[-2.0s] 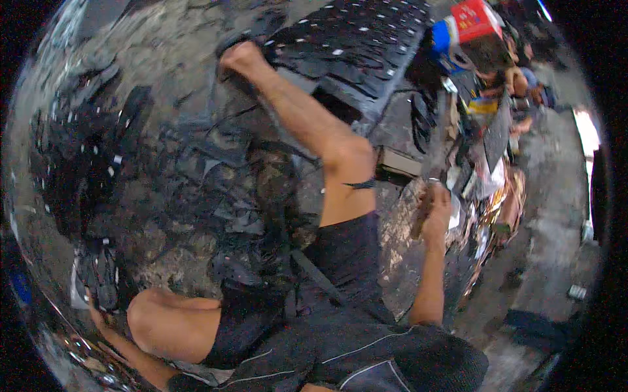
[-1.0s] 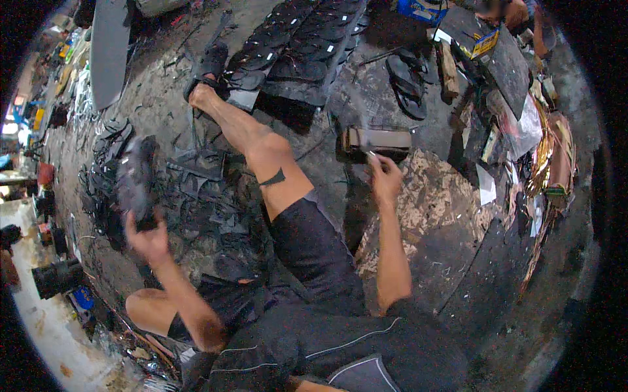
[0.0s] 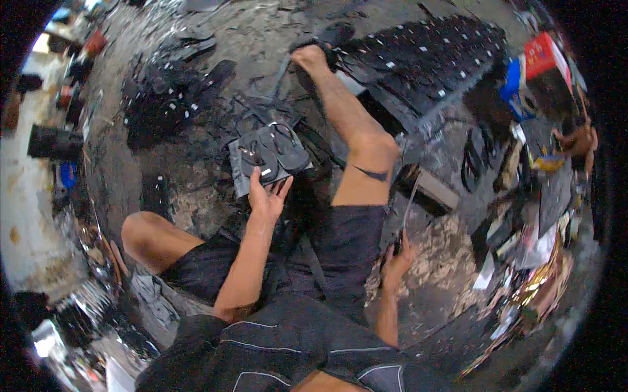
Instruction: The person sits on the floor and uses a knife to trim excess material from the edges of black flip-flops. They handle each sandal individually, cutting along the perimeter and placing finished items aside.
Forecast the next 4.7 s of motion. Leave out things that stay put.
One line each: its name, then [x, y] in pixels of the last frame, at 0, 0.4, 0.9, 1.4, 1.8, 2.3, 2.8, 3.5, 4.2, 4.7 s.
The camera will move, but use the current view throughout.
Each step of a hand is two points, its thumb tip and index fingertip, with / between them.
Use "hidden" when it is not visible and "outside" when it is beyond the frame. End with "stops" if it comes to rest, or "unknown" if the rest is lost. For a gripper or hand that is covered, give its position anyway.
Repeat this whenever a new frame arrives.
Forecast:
long steel knife: [409, 208] [314, 197] [296, 178] [289, 161] [282, 140] [266, 99] [268, 244] [222, 168] [251, 178] [217, 192]
black flip-flop: [260, 159] [256, 150] [252, 152] [254, 151] [232, 176] [241, 212] [209, 278] [199, 236] [179, 180] [209, 199]
black flip-flop: [287, 147] [281, 137] [275, 131] [276, 129] [299, 143] stops
left hand: [258, 165]/[267, 168] [261, 157]/[268, 166] [261, 154]/[265, 162] [261, 157]/[266, 165] [236, 214]/[246, 219] [204, 194]/[195, 170] [181, 233]/[196, 226] [216, 219]/[210, 206] [198, 192]/[204, 178] [226, 219]/[221, 210]
right hand: [403, 239]/[415, 227] [315, 206]/[321, 205] [292, 182]/[305, 188] [292, 158]/[295, 151] [256, 136]/[258, 142] [242, 172]/[251, 160] [317, 277]/[316, 271] [227, 172]/[210, 150] [298, 229]/[311, 224] [279, 221]/[274, 201]

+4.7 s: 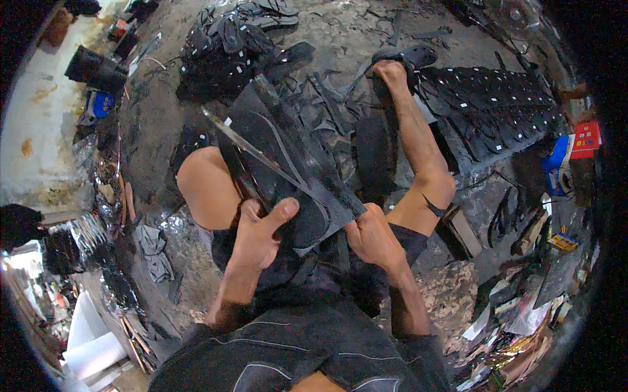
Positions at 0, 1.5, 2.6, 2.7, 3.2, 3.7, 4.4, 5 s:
long steel knife: [280, 171] [309, 239] [340, 178] [331, 201] [273, 176] [254, 187] [358, 134] [521, 210]
black flip-flop: [275, 176] [266, 254] [260, 154] [257, 169] [264, 201] [253, 203] [286, 186] hidden
left hand: [289, 203]/[280, 192] [257, 208]/[265, 211] [255, 163]/[264, 150] [255, 176]/[266, 164] [270, 225]/[269, 211] [262, 230]/[266, 209] [294, 223]/[284, 194] [356, 150]/[324, 136]
right hand: [334, 221]/[334, 199] [342, 277]/[350, 273] [347, 224]/[343, 208] [358, 262]/[359, 253] [328, 227]/[338, 225] [316, 233]/[325, 230] [326, 200]/[328, 189] [474, 220]/[470, 218]

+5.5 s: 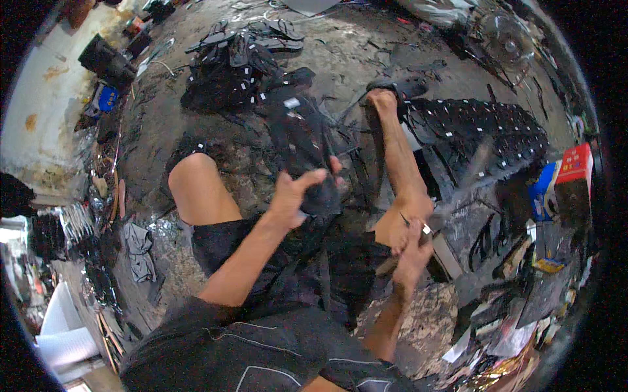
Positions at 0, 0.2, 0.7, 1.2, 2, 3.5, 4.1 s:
long steel knife: [456, 194] [388, 171] [282, 225] [310, 111] [293, 267] [318, 214] [254, 150]
black flip-flop: [304, 152] [267, 169] [260, 187] [264, 194] [249, 257] [254, 149] [249, 177]
left hand: [329, 174]/[333, 166] [278, 176]/[279, 177] [262, 205]/[260, 192] [274, 227]/[263, 203] [241, 207]/[246, 203] [275, 157]/[274, 149] [269, 219]/[262, 191]
right hand: [416, 227]/[411, 225] [372, 230]/[363, 221] [316, 276]/[323, 272] [327, 120]/[329, 125] [321, 317]/[322, 310] [331, 267]/[332, 265] [302, 208]/[310, 201]

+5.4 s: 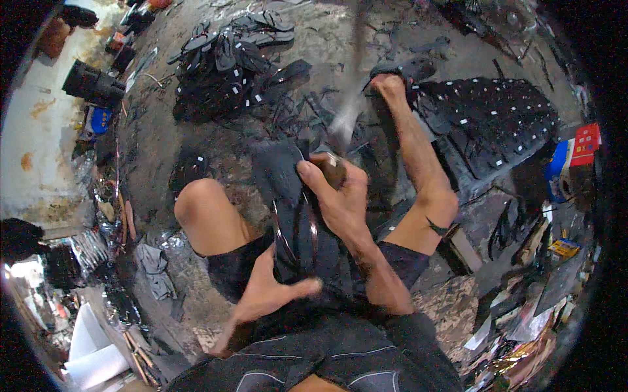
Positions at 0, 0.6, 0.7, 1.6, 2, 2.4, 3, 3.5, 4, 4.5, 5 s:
long steel knife: [346, 113] [312, 270] [299, 244] [385, 144] [323, 215] [304, 191] [445, 195] [399, 158] [352, 83] [379, 97] [367, 95]
black flip-flop: [296, 220] [276, 288] [278, 287] [197, 106] [239, 189] [252, 210] hidden hidden hidden hidden hidden
black flip-flop: [185, 169] [185, 169] [185, 169] [185, 169] [185, 169] [185, 169] [185, 169] [199, 190] [171, 123] [276, 162] [288, 140]
black flip-flop: [199, 165] [199, 165] [199, 165] [199, 165] [199, 165] [199, 165] [199, 165] [211, 170] [200, 100] [327, 137] [335, 139]
left hand: [313, 281]/[285, 227] [253, 229]/[267, 220] [259, 232]/[269, 218] [188, 178]/[183, 161] [256, 183]/[267, 171] [287, 229]/[285, 209] [173, 155]/[163, 157] [197, 172]/[184, 167] [164, 104]/[160, 99] [291, 189]/[289, 173] [250, 187]/[273, 169]
right hand: [301, 167]/[306, 167] [341, 313]/[347, 306] [332, 285]/[343, 280] [384, 195]/[372, 188] [347, 276]/[342, 266] [355, 249]/[361, 246] [443, 201]/[425, 205] [397, 190]/[391, 197] [327, 124]/[326, 123] [328, 167]/[333, 138] [330, 132]/[334, 136]

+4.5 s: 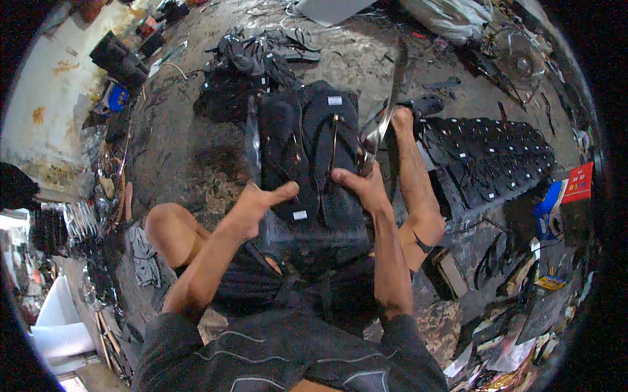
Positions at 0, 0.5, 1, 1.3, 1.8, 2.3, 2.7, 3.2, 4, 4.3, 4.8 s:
long steel knife: [383, 118] [372, 117] [358, 214] [332, 227] [319, 201] [303, 168] hidden hidden [361, 130] [302, 253] [283, 194]
black flip-flop: [286, 162] [297, 147] [289, 166] [296, 159] [293, 159] [297, 160] [292, 163] [282, 174] [267, 252] [243, 273] [258, 252]
black flip-flop: [334, 147] [339, 153] [322, 162] [329, 160] [323, 162] [326, 158] [320, 164] [330, 193] [345, 188] [355, 184] [355, 184]
left hand: [297, 187]/[294, 176] [261, 180]/[281, 170] [302, 188]/[307, 197] [312, 181]/[313, 193] [307, 184]/[305, 198] [309, 182]/[308, 199] [307, 190]/[304, 204] [294, 216]/[293, 234] [272, 200]/[278, 184] [241, 214]/[252, 205] [270, 223]/[269, 209]
right hand: [332, 172]/[338, 150] [335, 145]/[338, 150] [349, 229]/[349, 227] [331, 253]/[339, 264] [319, 210]/[325, 218] [324, 212]/[324, 208] [320, 201]/[322, 197] [290, 160]/[298, 161] [339, 196]/[353, 175] [327, 302]/[330, 297] [320, 202]/[320, 190]

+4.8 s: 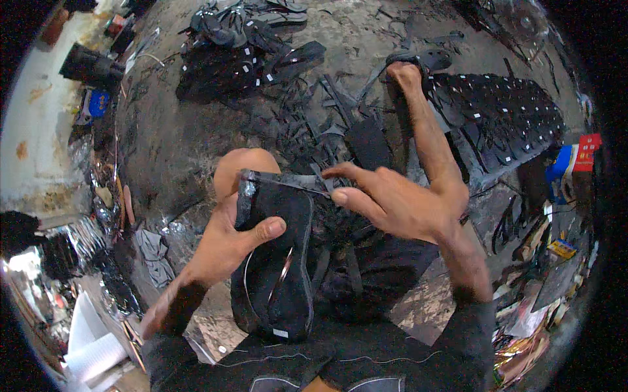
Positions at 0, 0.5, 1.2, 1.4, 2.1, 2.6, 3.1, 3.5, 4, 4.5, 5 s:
long steel knife: [294, 184] [378, 79] [294, 178] [305, 185] [263, 132] [309, 46] [360, 135] [326, 261] [249, 192] [368, 100] [319, 197]
black flip-flop: [277, 260] [259, 132] [279, 182] [275, 179] [274, 192] [293, 213] [282, 260] [284, 279] [285, 258] [268, 160] [281, 211]
left hand: [285, 225]/[280, 203] [303, 170]/[293, 129] [299, 207]/[291, 184] [286, 194]/[282, 183] [279, 205]/[282, 200] [303, 242]/[290, 219] [254, 205]/[267, 199] [265, 229]/[273, 219] [293, 229]/[295, 212] [268, 153]/[295, 145] [297, 230]/[291, 206]
right hand: [340, 191]/[336, 174] [383, 162]/[378, 122] [358, 241]/[363, 232] [329, 254]/[330, 243] [315, 184]/[314, 164] [339, 63]/[353, 65] [356, 217]/[346, 211] [360, 309]/[361, 301] [317, 207]/[314, 196] [373, 203]/[361, 205] [368, 260]/[373, 253]

